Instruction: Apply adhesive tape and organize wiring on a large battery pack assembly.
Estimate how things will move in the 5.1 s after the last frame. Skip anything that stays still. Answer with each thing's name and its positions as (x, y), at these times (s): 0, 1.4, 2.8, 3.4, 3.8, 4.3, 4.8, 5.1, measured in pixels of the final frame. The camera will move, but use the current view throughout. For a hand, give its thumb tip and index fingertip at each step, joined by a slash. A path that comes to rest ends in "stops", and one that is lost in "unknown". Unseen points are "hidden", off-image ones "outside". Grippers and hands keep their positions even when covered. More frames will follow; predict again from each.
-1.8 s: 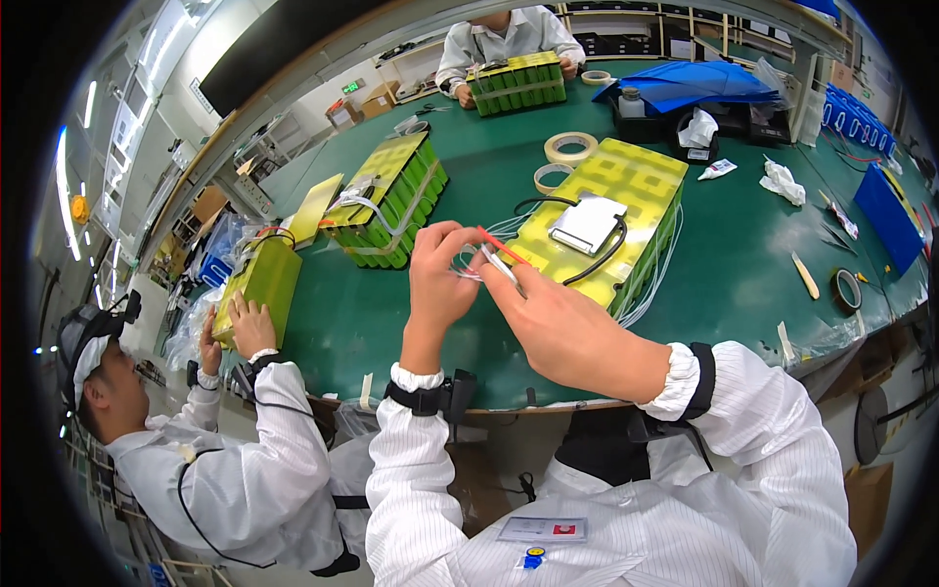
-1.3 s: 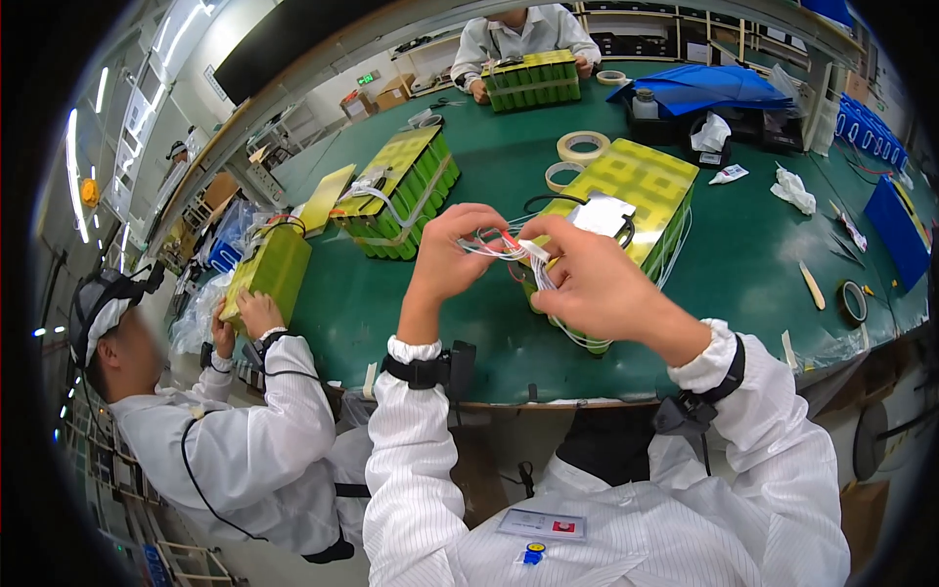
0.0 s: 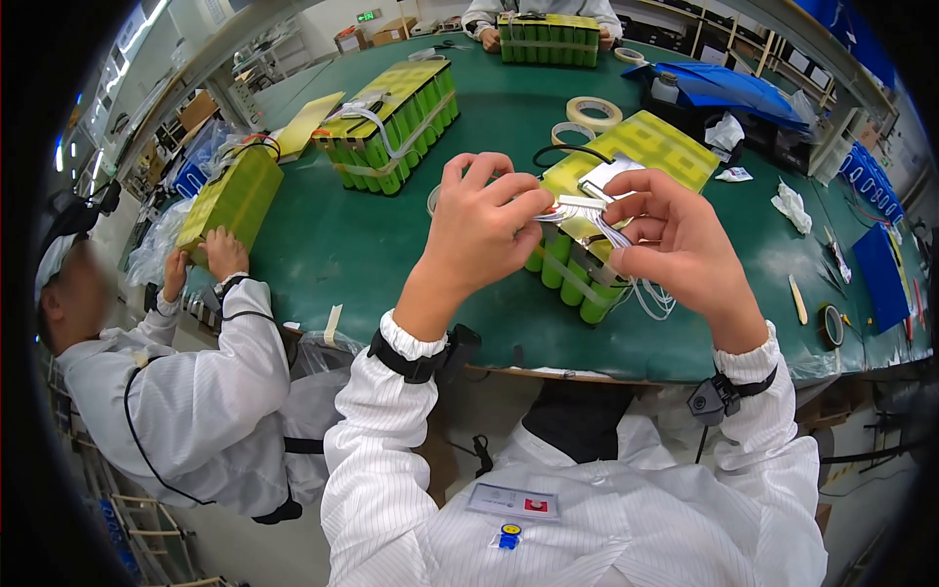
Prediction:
white wire bundle with connector: (584, 213) (552, 177) (555, 183) (567, 175) stops
thick red cable: (534, 183) (534, 183) (544, 195) (557, 187) (567, 191) (563, 190) (560, 193) (569, 184)
left hand: (523, 218)/(544, 201) (528, 200)/(522, 157) (551, 203)/(544, 194) (564, 208)/(553, 198) (566, 201)/(556, 193) (566, 191)/(556, 191) (564, 208)/(560, 202) (569, 197)/(559, 212)
right hand: (623, 257)/(609, 191) (558, 191)/(561, 176) (570, 183)/(538, 147) (580, 178)/(562, 148) (585, 182)/(576, 156) (584, 185)/(570, 159) (584, 184)/(574, 161) (578, 187)/(569, 162)

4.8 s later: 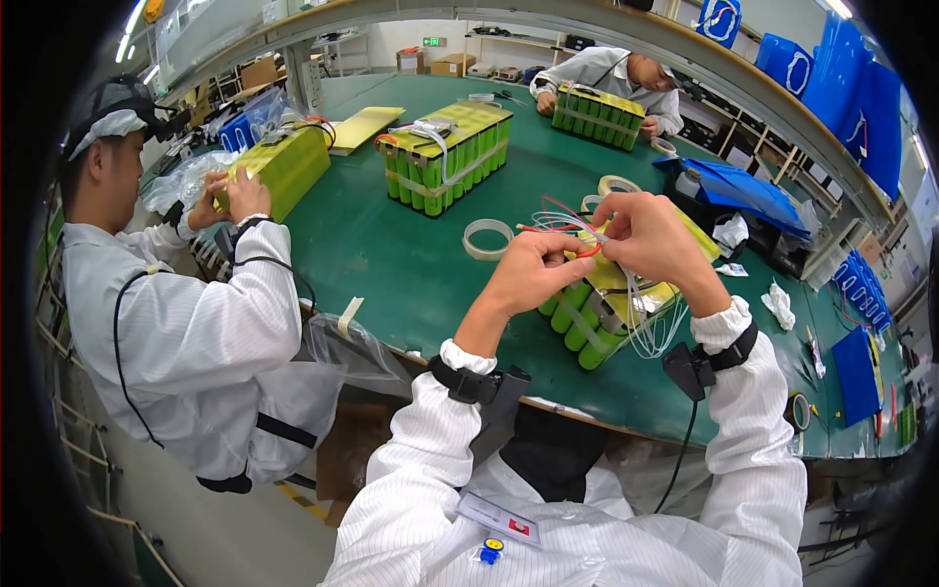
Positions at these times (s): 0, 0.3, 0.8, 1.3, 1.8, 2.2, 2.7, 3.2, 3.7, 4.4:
white wire bundle with connector: (602, 239) (601, 238) (592, 239) (598, 241) (602, 238) (593, 240) (574, 224) (594, 222) (613, 236) (617, 259)
thick red cable: (584, 252) (593, 247) (532, 260) (531, 222) (531, 222) (548, 249) (541, 266) (540, 242) stops
left hand: (588, 264)/(585, 259) (595, 255)/(583, 266) (465, 244)/(483, 255) (573, 319)/(579, 310) (529, 240)/(527, 223) (517, 241)/(518, 220) (542, 259)/(539, 290) (563, 242)/(558, 217) (582, 221)/(590, 204) (472, 221)/(468, 203)
right hand: (609, 247)/(605, 227) (603, 249)/(600, 227) (607, 248)/(600, 229) (609, 248)/(600, 224) (604, 245)/(603, 221) (593, 252)/(602, 236) (582, 235)/(594, 237) (610, 230)/(596, 211) (614, 234)/(620, 199) (689, 370)/(708, 338)

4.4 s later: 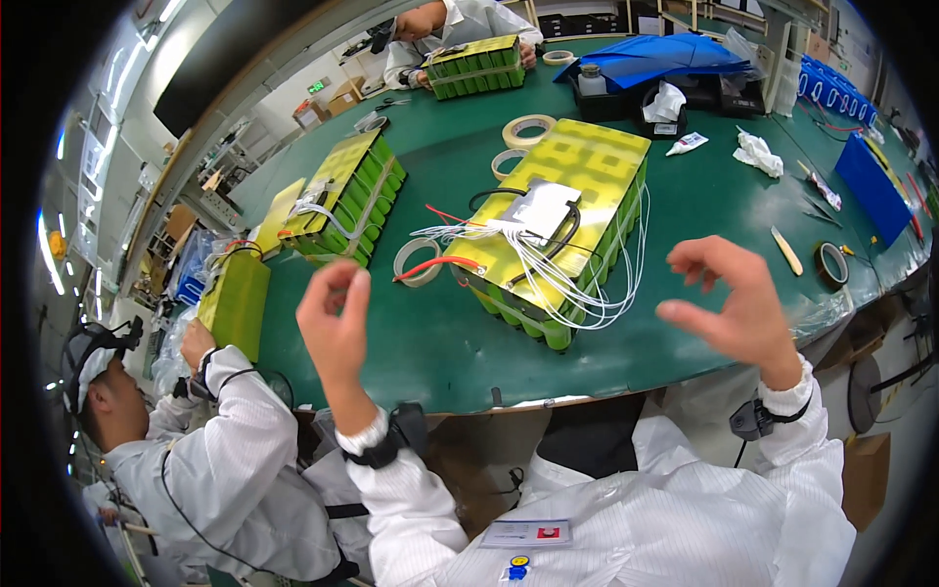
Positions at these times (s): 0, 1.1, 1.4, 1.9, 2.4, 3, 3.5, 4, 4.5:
green battery pack with yellow top: (558, 220) (558, 220) (558, 220) (558, 220) (558, 220) (558, 220) (558, 220) (586, 235) (553, 243)
left hand: (372, 276)/(361, 261) (483, 271)/(500, 241) (461, 366)/(460, 349) (472, 378)/(477, 366) (481, 372)/(472, 354) (561, 344)/(502, 314) (563, 327)/(501, 301) (503, 349)/(493, 299) (460, 347)/(434, 308)
right hand: (668, 313)/(675, 263) (683, 322)/(683, 290) (672, 340)/(677, 332) (672, 341)/(678, 338) (688, 327)/(685, 318) (645, 206)/(621, 184) (645, 217)/(625, 192) (694, 311)/(683, 264) (785, 380)/(788, 360)

